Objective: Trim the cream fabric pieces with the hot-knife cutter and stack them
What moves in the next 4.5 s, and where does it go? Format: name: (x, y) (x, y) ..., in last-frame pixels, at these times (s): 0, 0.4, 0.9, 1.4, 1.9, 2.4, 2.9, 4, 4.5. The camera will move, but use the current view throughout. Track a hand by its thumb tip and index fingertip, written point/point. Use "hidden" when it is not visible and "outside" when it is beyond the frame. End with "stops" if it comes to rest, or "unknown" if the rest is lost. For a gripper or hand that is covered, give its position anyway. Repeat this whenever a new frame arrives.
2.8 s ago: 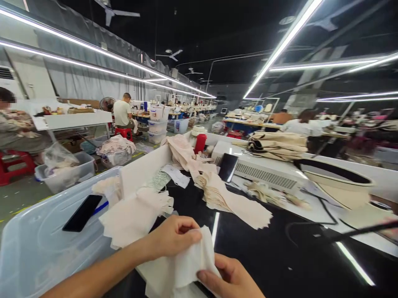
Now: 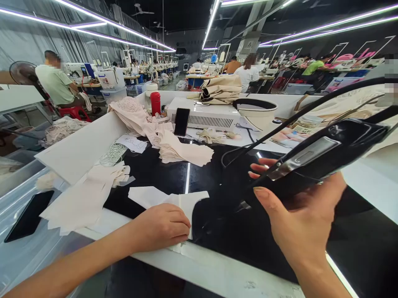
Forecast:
black hot-knife cutter: (314, 161) (290, 177) hidden (250, 191) hidden (245, 191) (243, 191) (247, 190) (248, 189)
left hand: (192, 233)/(188, 237) (192, 228)/(193, 234) (193, 229)/(195, 233) (196, 226)/(195, 229) (193, 221)/(197, 228) (193, 232)/(196, 231) (191, 231)/(195, 229) stops
right hand: (251, 179)/(293, 157) (244, 191)/(251, 176) (229, 206)/(235, 187) (224, 208)/(231, 190) (226, 208)/(233, 189) (225, 207)/(233, 189) (224, 206)/(233, 187) (221, 198)/(232, 185) (219, 197)/(231, 184)

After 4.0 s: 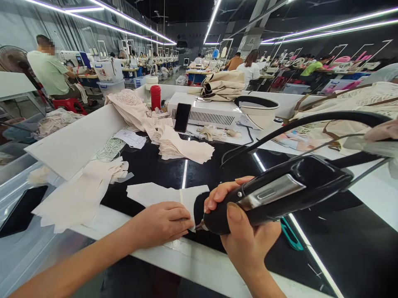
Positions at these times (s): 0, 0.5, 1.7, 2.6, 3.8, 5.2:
cream fabric piece: (169, 199) (169, 198) (162, 208) stops
black hot-knife cutter: (277, 195) (274, 193) (295, 177) (287, 174) (285, 175) (291, 180)
left hand: (189, 230)/(194, 225) (189, 230)/(195, 225) (209, 222)/(214, 217) (203, 224)/(212, 214) (203, 221)/(210, 211) (205, 220)/(210, 212)
right hand: (227, 198)/(239, 184) (225, 197)/(237, 183) (254, 176)/(267, 171) (248, 174)/(260, 172) (248, 174)/(260, 172) (252, 180)/(265, 176)

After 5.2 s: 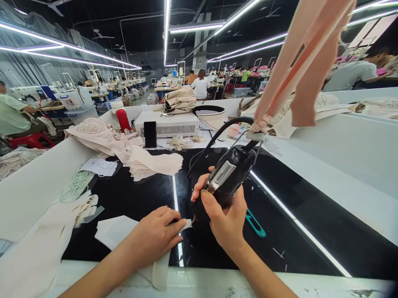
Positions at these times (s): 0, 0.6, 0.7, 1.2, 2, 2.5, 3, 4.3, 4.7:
black hot-knife cutter: (225, 178) (227, 181) (227, 181) (229, 181) (209, 173) (220, 173) (219, 183) (229, 181) (225, 183)
left hand: (183, 235)/(187, 223) (175, 233)/(183, 233) (174, 232)/(182, 232) (167, 231)/(178, 227) stops
right hand: (199, 186)/(209, 179) (199, 188)/(209, 183) (200, 189)/(209, 182) (200, 188)/(211, 180) (187, 181)/(197, 175) (194, 181)/(205, 174) (191, 191)/(201, 181) (198, 189)/(209, 175) (197, 190)/(208, 182)

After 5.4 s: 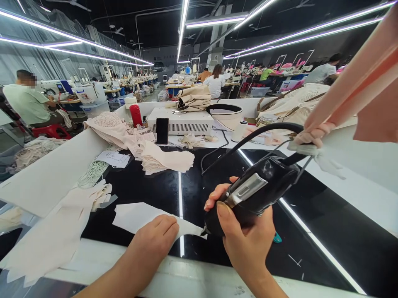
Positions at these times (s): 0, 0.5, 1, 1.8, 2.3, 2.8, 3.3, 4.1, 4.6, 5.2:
cream fabric piece: (152, 219) (156, 217) (158, 217) (157, 217) (157, 218) (157, 218) (159, 218) (166, 225) (160, 225) (159, 227)
black hot-knife cutter: (252, 192) (253, 198) (236, 181) (225, 176) (228, 173) (216, 175) (219, 176) (219, 169) (255, 197) (248, 196)
left hand: (162, 231)/(179, 232) (193, 271)/(191, 229) (197, 284)/(193, 231) (196, 290)/(191, 235) (196, 289)/(192, 237) (197, 289)/(192, 237) (191, 281)/(186, 235) (160, 235)/(176, 230) (167, 232)/(173, 222) (171, 238)/(177, 238)
right hand: (214, 197)/(228, 190) (213, 207)/(228, 193) (206, 188)/(220, 174) (195, 182)/(206, 178) (195, 180)/(208, 169) (190, 181)/(200, 177) (191, 184)/(201, 179) (192, 177)/(202, 169) (220, 203)/(228, 185) (215, 206)/(225, 186)

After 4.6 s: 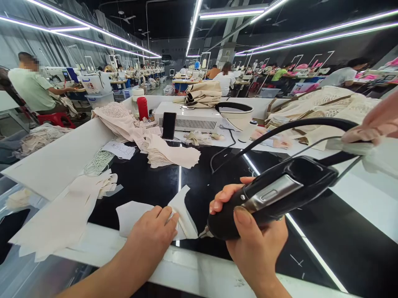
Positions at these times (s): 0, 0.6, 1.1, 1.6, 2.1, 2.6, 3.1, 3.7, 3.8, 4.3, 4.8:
cream fabric piece: (163, 217) (163, 218) (162, 218) (160, 218) (160, 219) (158, 218) (158, 225) stops
black hot-knife cutter: (272, 196) (264, 194) (265, 194) (264, 195) (254, 183) (247, 179) (241, 180) (246, 185) (246, 184) (246, 184) (248, 176)
left hand: (170, 224)/(176, 215) (175, 230)/(180, 230) (188, 237)/(194, 234) (184, 237)/(193, 232) (182, 238)/(193, 232) (182, 238)/(191, 232) (189, 249)/(194, 234) (184, 237)/(186, 227) (184, 238)/(186, 227) (184, 241)/(187, 228) (184, 241)/(187, 228)
right hand: (234, 199)/(242, 182) (228, 202)/(238, 183) (228, 201)/(236, 183) (227, 201)/(235, 184) (218, 187)/(228, 174) (213, 183)/(226, 170) (209, 184)/(221, 172) (213, 190)/(224, 176) (213, 190)/(223, 178) (213, 191)/(225, 176) (215, 182)/(225, 169)

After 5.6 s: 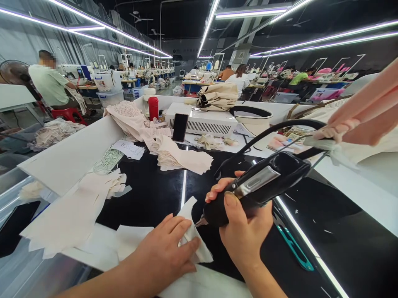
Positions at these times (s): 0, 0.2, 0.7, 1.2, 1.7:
cream fabric piece: (171, 237) (177, 241) (181, 244) (181, 248) (182, 247)
black hot-knife cutter: (256, 185) (265, 191) (264, 195) (263, 192) (251, 183)
left hand: (198, 270)/(199, 240) (200, 263)/(199, 238) (180, 222)/(190, 224) (184, 242)/(191, 231) (185, 242)/(192, 231)
right hand: (224, 188)/(236, 177) (227, 193)/(239, 180) (225, 196)/(239, 182) (227, 193)/(240, 181) (219, 185)/(232, 175)

